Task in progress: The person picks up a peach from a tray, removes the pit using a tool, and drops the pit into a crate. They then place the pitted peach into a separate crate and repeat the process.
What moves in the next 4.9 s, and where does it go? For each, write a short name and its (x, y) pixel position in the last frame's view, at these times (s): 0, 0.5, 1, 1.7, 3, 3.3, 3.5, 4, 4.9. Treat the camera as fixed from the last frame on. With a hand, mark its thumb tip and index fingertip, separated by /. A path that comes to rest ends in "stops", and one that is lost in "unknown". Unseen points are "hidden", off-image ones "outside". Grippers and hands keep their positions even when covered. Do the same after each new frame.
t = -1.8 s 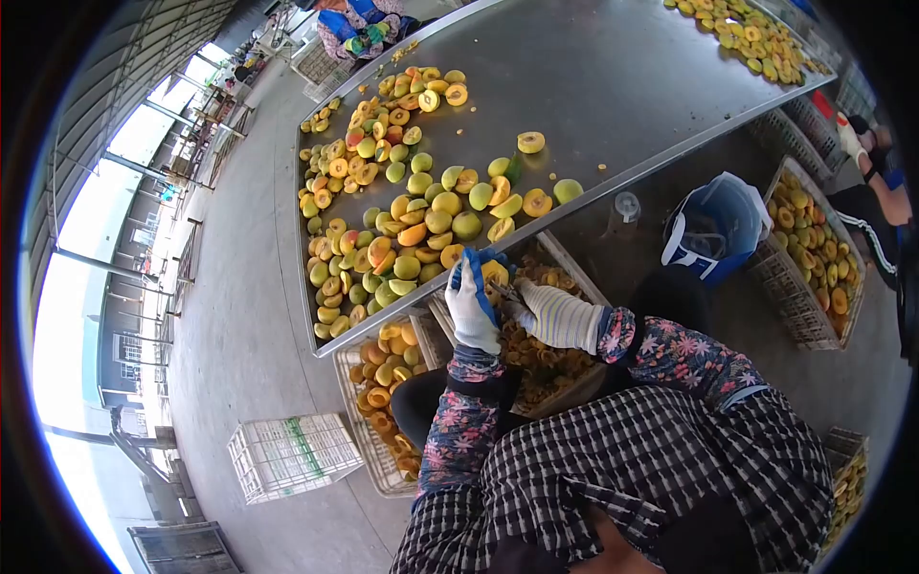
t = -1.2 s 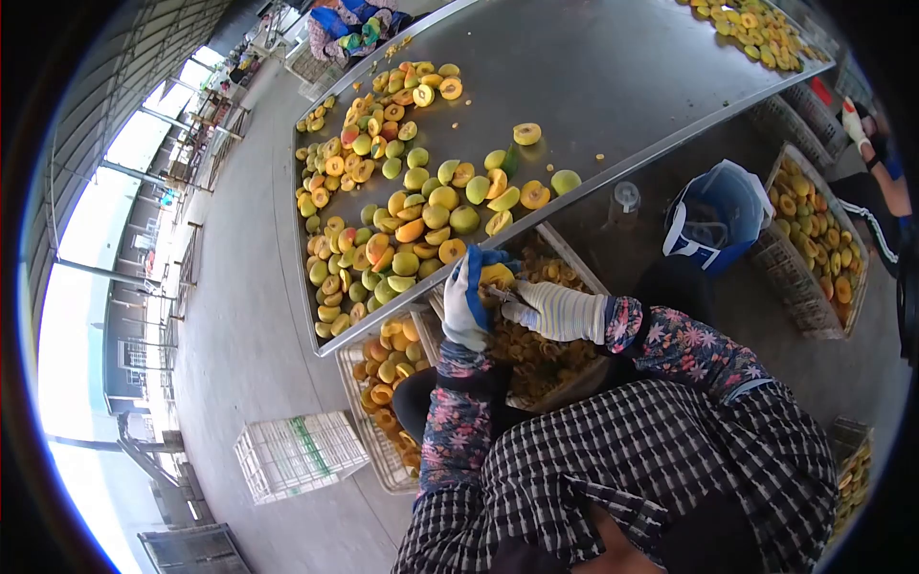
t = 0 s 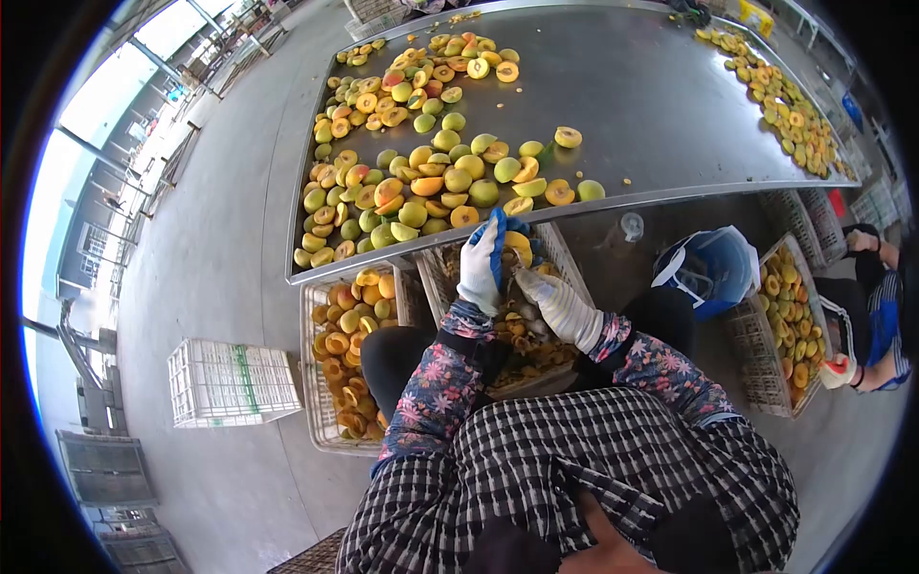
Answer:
metal pitting tool: (518, 268) (520, 303) (523, 304) (529, 308) (517, 283) (513, 277) (510, 281) (509, 277) (515, 284)
yellow-green peach half: (518, 207) (518, 207) (518, 207) (521, 200) (503, 254) (500, 258) (510, 261) stops
left hand: (493, 216)/(513, 221) (366, 234)/(370, 231) (477, 212)/(450, 208) (524, 189)/(506, 177) (474, 233)/(503, 235) (479, 224)/(505, 238) (494, 222)/(517, 243) (485, 220)/(512, 240) (483, 217)/(513, 243)
right hand: (522, 271)/(516, 294) (532, 315)/(528, 290) (540, 319)/(539, 303) (542, 322)/(546, 309) (520, 299)/(525, 290) (521, 302)/(513, 290) (515, 304)/(513, 304) (526, 298)/(523, 282) (517, 299)/(521, 279)

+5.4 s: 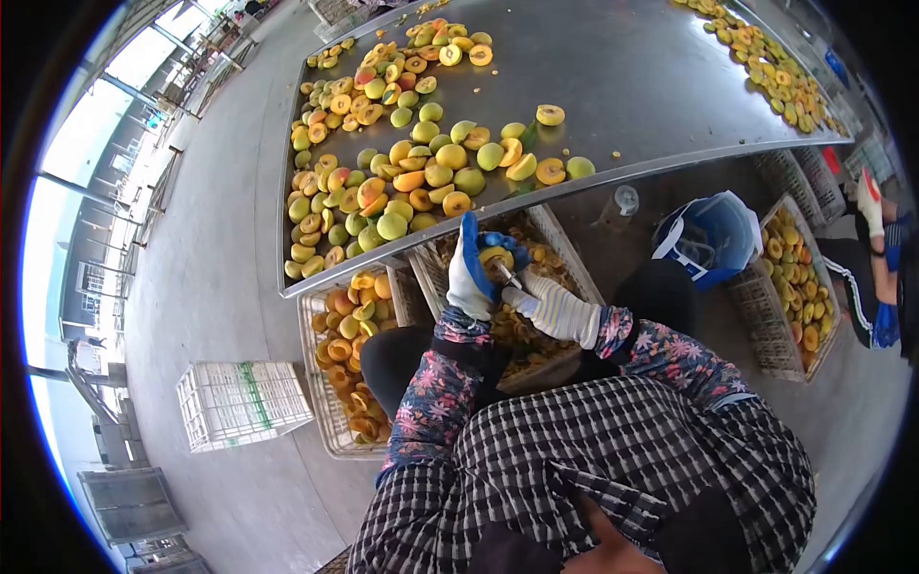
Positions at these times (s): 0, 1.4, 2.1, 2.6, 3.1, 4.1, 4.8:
metal pitting tool: (510, 278) (524, 309) (518, 319) (512, 313) (499, 247) (499, 264) (500, 278)
orange peach half: (550, 171) (550, 171) (494, 180) (440, 191) (477, 242) (479, 256) (481, 269)
left hand: (465, 219)/(493, 242) (368, 239)/(359, 236) (559, 182)/(547, 165) (430, 180)/(437, 166) (433, 218)/(482, 212) (436, 231)/(488, 230) (461, 237)/(486, 241)
right hand: (505, 295)/(501, 280) (537, 324)/(546, 311) (530, 334)/(532, 320) (526, 329)/(533, 317) (506, 273)/(517, 249) (511, 288)/(516, 265) (507, 297)/(508, 282)

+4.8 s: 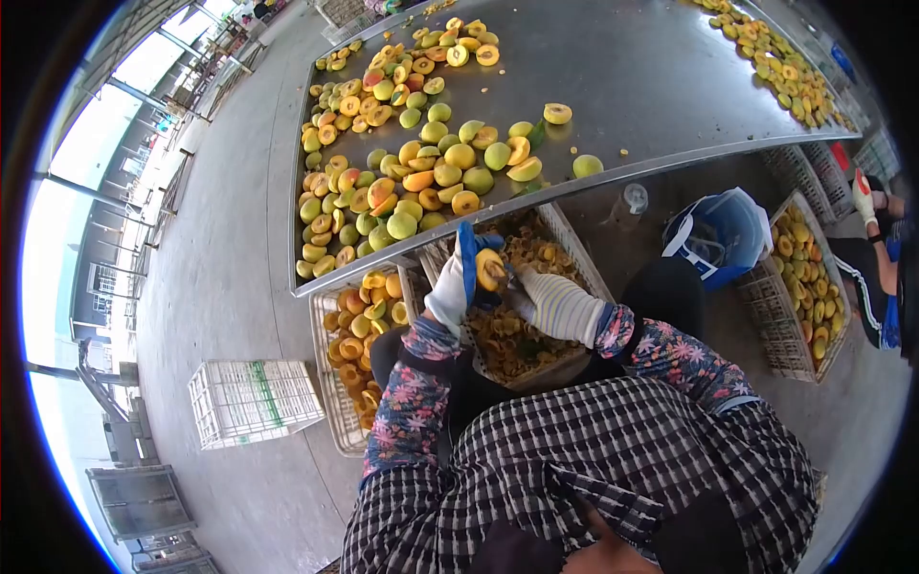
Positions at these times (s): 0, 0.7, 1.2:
left hand: (469, 237)/(495, 241) (448, 234)/(501, 243) (450, 230)/(493, 244)
right hand: (516, 298)/(517, 283) (509, 295)/(513, 278) (511, 282)/(512, 309)

